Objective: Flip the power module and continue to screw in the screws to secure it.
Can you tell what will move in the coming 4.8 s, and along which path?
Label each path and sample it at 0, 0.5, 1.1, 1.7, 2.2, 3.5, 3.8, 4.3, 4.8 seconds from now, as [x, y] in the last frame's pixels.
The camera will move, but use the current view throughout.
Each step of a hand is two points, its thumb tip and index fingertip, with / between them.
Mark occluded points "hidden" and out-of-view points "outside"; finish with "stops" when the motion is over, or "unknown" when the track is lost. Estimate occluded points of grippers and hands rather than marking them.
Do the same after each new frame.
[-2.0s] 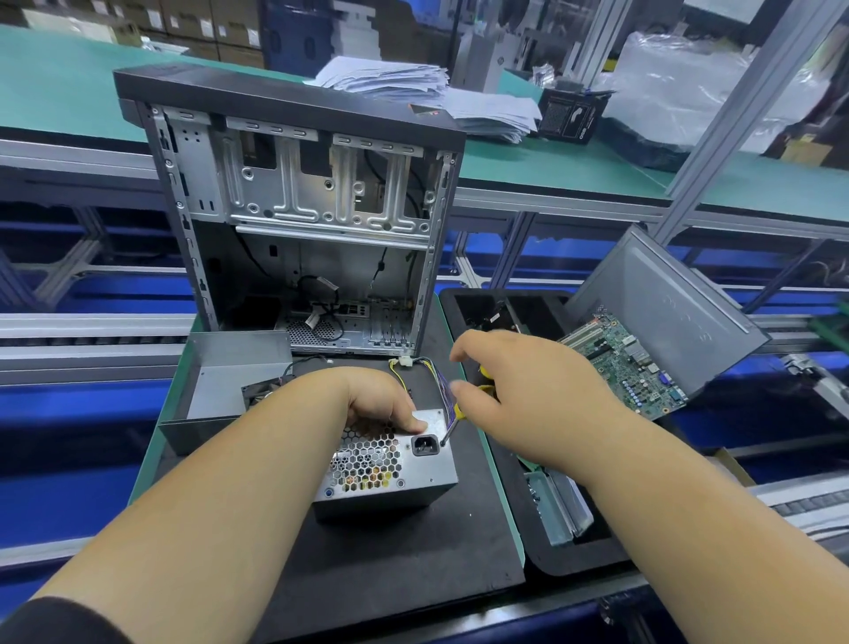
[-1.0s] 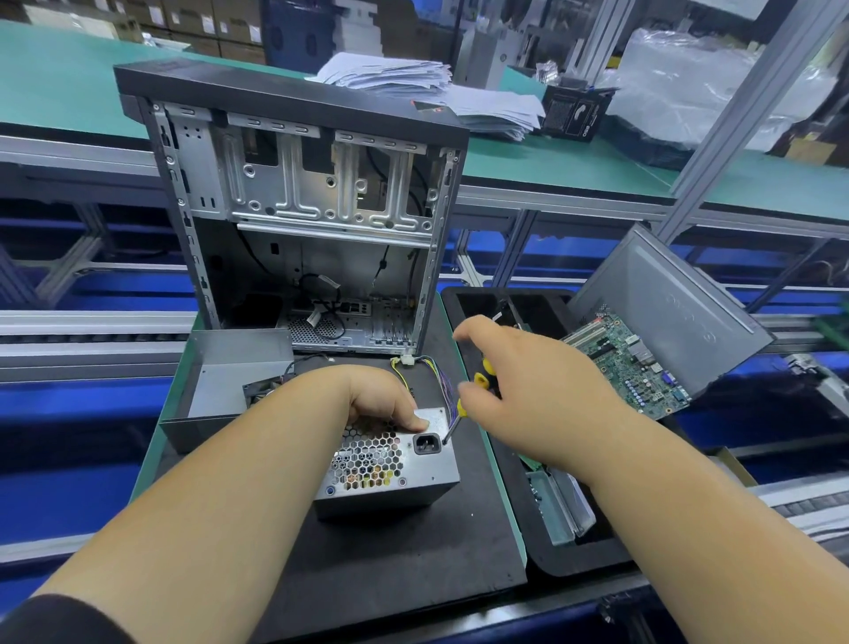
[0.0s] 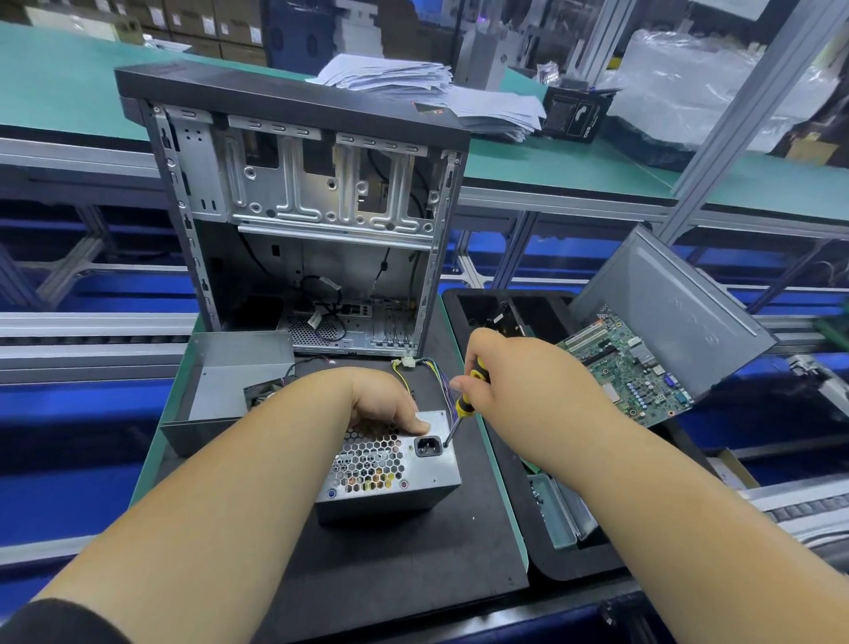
yellow and black screwdriver: [468, 400] [466, 403] [491, 370] [505, 367] [471, 381] [504, 336] [542, 314] [595, 320] [610, 316]
left hand: [421, 432]/[411, 440] [427, 431]/[409, 434] [422, 415]/[400, 421] [416, 391]/[420, 386] [389, 386]/[402, 375] [399, 359]/[414, 351] [427, 344]/[443, 337] [491, 344]/[500, 338] [511, 338]/[513, 340]
right hand: [449, 373]/[475, 370] [453, 367]/[484, 368] [491, 340]/[509, 360] [508, 359]/[510, 365] [471, 373]/[474, 380] [514, 321]/[512, 328] [568, 294]/[551, 299] [624, 304]/[601, 308] [638, 299]/[621, 305]

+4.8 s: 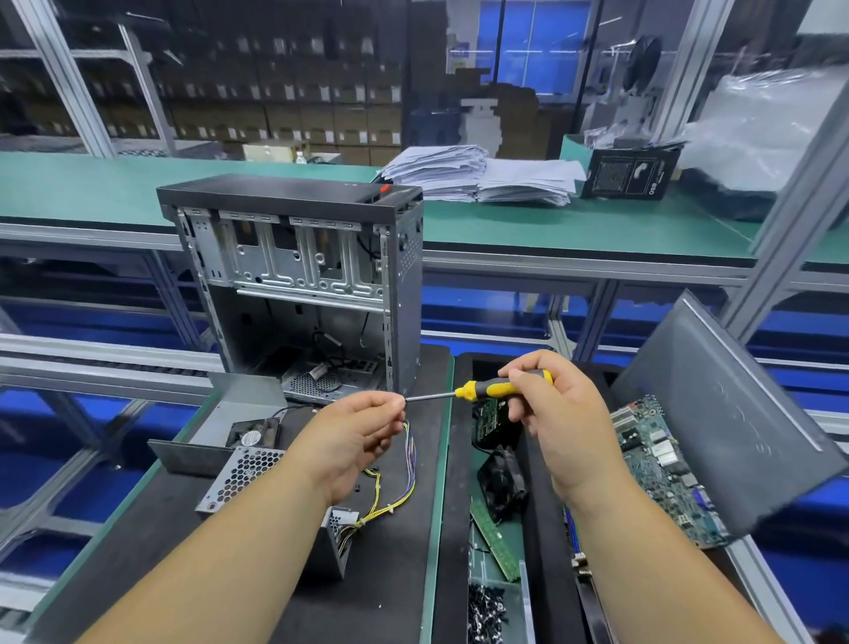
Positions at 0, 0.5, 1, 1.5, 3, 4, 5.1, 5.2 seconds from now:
yellow and black screwdriver: [482, 389] [467, 388] [394, 396] [300, 403] [271, 429] stops
left hand: [402, 402]/[403, 405] [389, 398]/[391, 399] [318, 414]/[316, 402] [268, 423]/[264, 393] [287, 483]/[290, 477] stops
right hand: [514, 372]/[499, 378] [502, 366]/[490, 378] [424, 366]/[420, 390] [329, 392]/[318, 397] [266, 392]/[286, 402] [252, 386]/[274, 381] [263, 397]/[266, 366] [259, 396]/[265, 366]

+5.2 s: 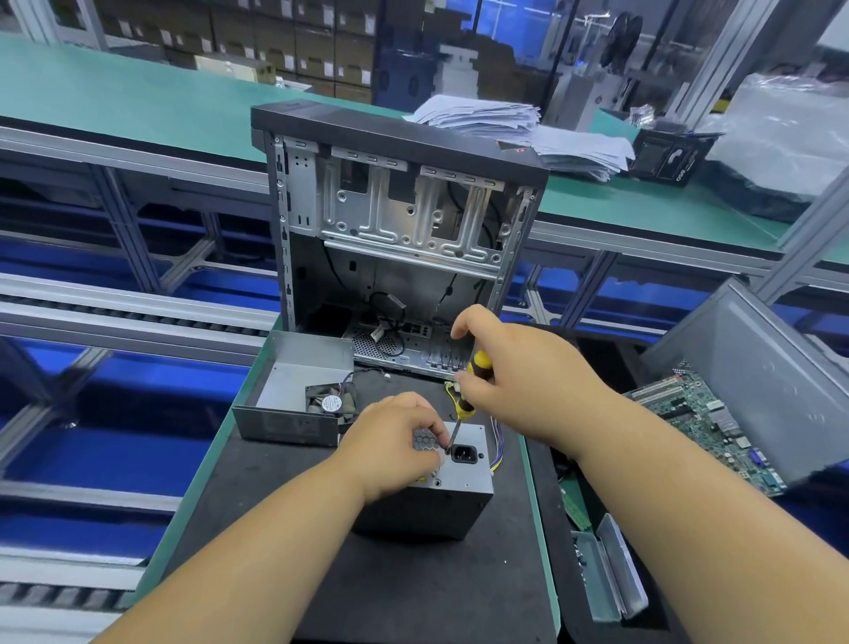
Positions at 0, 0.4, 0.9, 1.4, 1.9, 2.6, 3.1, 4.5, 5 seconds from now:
right hand: [457, 367]/[456, 334] [449, 367]/[454, 345] [456, 366]/[453, 345] [463, 373]/[448, 359] [444, 363]/[457, 346] [449, 362]/[458, 338] [461, 365]/[452, 350] [456, 363]/[491, 365] [470, 360]/[492, 370]

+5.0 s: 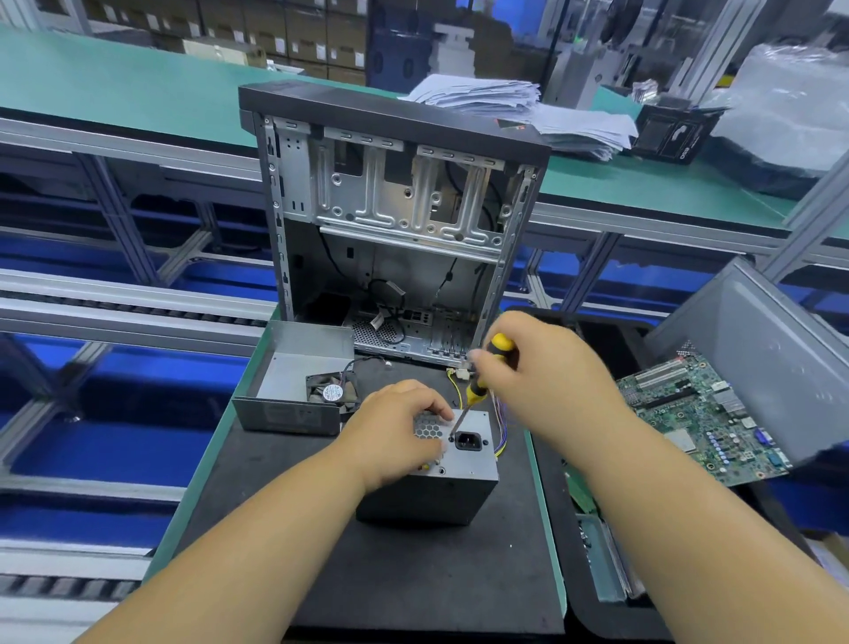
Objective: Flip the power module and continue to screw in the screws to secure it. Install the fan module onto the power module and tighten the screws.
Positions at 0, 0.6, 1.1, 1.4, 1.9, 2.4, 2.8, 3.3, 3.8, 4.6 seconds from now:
yellow and black screwdriver: [480, 384] [500, 379] [482, 394] [478, 428] [475, 464] [479, 414] [491, 382] [502, 379] [510, 341] [481, 398]
metal power supply module: [430, 466] [423, 463] [430, 437] [428, 461] [428, 479] stops
small black cooling fan: [332, 390] [332, 390] [332, 390] [332, 390] [332, 390] [332, 390] [345, 396] [354, 382] [406, 348] [426, 444]
left hand: [443, 444]/[453, 419] [424, 415]/[415, 419] [419, 439]/[409, 422] [421, 480]/[407, 462] [413, 536]/[406, 516] [410, 431]/[404, 432] [362, 403]/[321, 370] [365, 395]/[330, 362] [421, 389]/[408, 292] [428, 453]/[430, 385]
right hand: [472, 346]/[494, 355] [514, 404]/[493, 393] [467, 442]/[493, 430] [468, 479]/[490, 462] [458, 485]/[473, 502] [461, 424]/[465, 451] [471, 388]/[468, 413] [484, 385]/[480, 406] [472, 353]/[483, 347] [451, 425]/[456, 415]

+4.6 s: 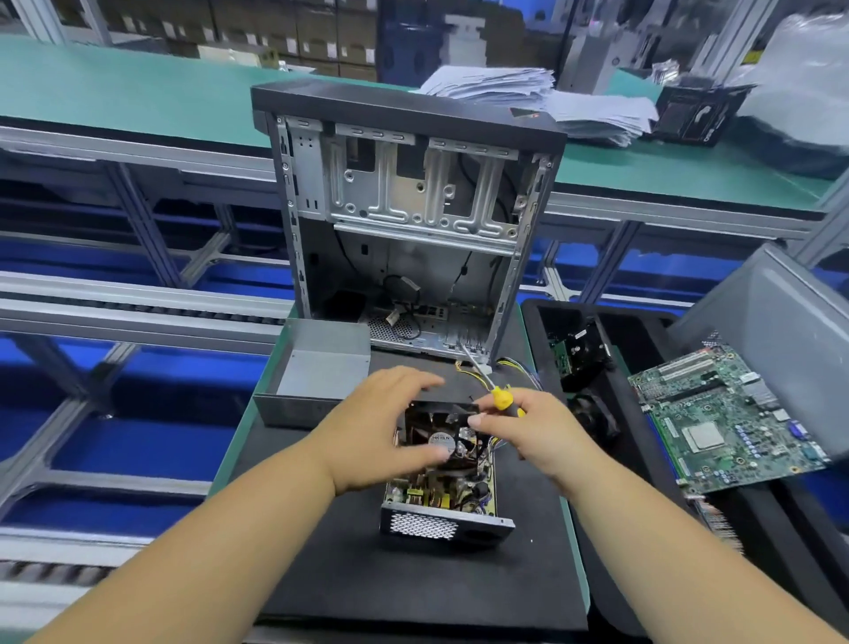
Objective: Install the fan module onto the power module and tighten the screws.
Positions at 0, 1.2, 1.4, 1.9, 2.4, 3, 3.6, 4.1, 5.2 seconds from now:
yellow and black screwdriver: [499, 393] [461, 478] [463, 482] [471, 458] [461, 413] [492, 371] [517, 388] [487, 384] [629, 321]
metal power supply module: [444, 483] [444, 479] [443, 480] [449, 474] [442, 474] [431, 440] [425, 439] [432, 443] [432, 443]
small black cooling fan: [443, 440] [424, 509] [423, 509] [434, 506] [424, 477] [416, 421] [421, 414] stops
left hand: [445, 448]/[446, 380] [405, 493]/[402, 494] [397, 529]/[402, 495] [407, 486]/[406, 464] [395, 436]/[398, 439] [393, 390]/[396, 406] [387, 389]/[392, 405] [381, 354]/[388, 367] [590, 342]/[594, 345]
right hand: [468, 420]/[473, 410] [450, 496]/[480, 503] [453, 539]/[464, 500] [475, 498]/[496, 481] [461, 456]/[457, 439] [478, 388]/[492, 401] [517, 407]/[519, 416] [483, 395]/[496, 405] [602, 347]/[611, 345]

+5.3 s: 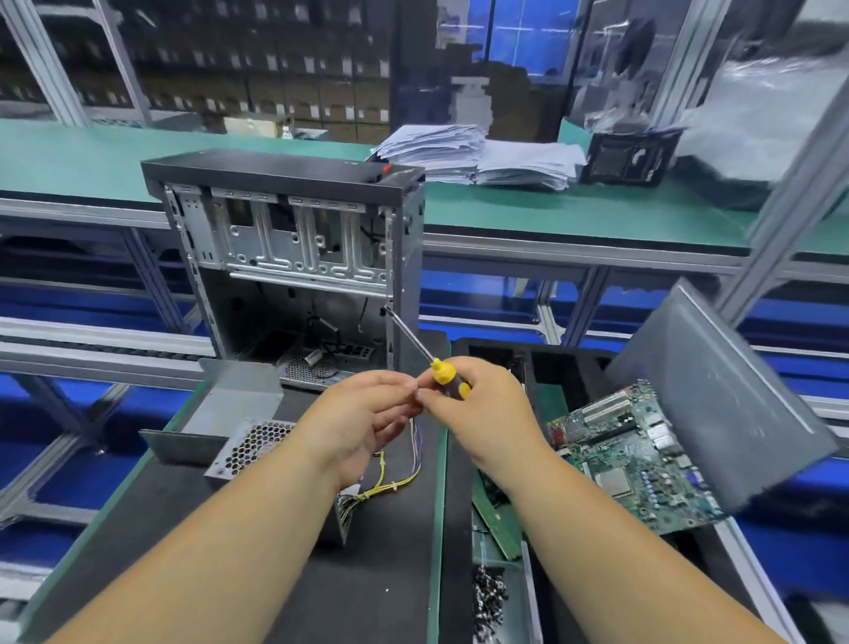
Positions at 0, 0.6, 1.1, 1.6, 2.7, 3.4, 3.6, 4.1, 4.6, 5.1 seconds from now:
yellow and black screwdriver: [438, 365] [478, 367] [452, 367] [352, 349] [331, 330] [336, 376] [325, 376] [311, 379] [281, 366] [281, 367]
metal power supply module: [285, 483] [285, 483] [285, 483] [285, 483] [295, 473] [301, 480] stops
small black screw: hidden [390, 363] [367, 370] [289, 357] [273, 340] [279, 405] [274, 406] [264, 412] [249, 404] [251, 406]
left hand: [414, 385]/[417, 383] [374, 364]/[388, 362] [359, 361]/[373, 365] [284, 350]/[290, 352] [297, 384]/[304, 408] [294, 435]/[297, 447] [294, 437]/[299, 447] [295, 437]/[298, 445] [302, 431]/[304, 440] [300, 433]/[306, 440]
right hand: [417, 394]/[412, 383] [494, 374]/[490, 367] [466, 367]/[462, 364] [369, 343]/[365, 346] [346, 317]/[336, 329] [344, 363]/[342, 367] [332, 370]/[328, 372] [320, 375]/[308, 380] [277, 372]/[285, 356] [280, 365]/[284, 348]

